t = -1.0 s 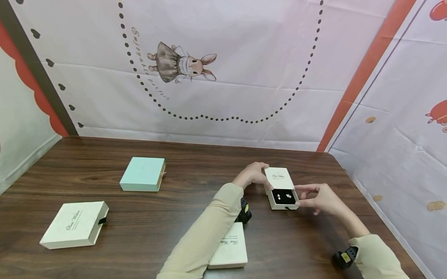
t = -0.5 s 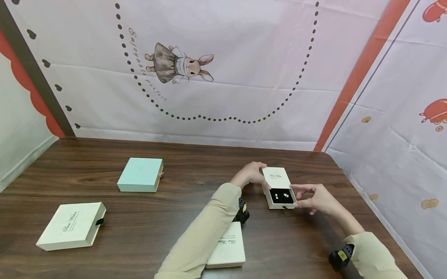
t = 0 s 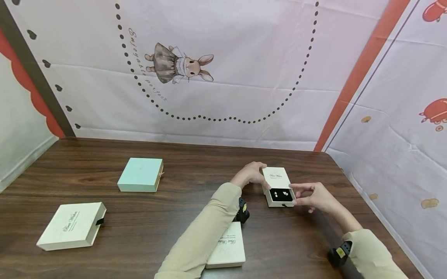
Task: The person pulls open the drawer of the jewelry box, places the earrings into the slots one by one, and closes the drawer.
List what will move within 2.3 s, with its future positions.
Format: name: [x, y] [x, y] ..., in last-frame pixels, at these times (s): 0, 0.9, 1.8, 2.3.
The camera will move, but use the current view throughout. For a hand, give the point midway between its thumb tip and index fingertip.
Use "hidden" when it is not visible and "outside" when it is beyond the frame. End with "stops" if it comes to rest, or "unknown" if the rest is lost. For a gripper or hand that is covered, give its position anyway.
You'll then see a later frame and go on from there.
right hand: [289, 195] [286, 189] [284, 186] [285, 185]

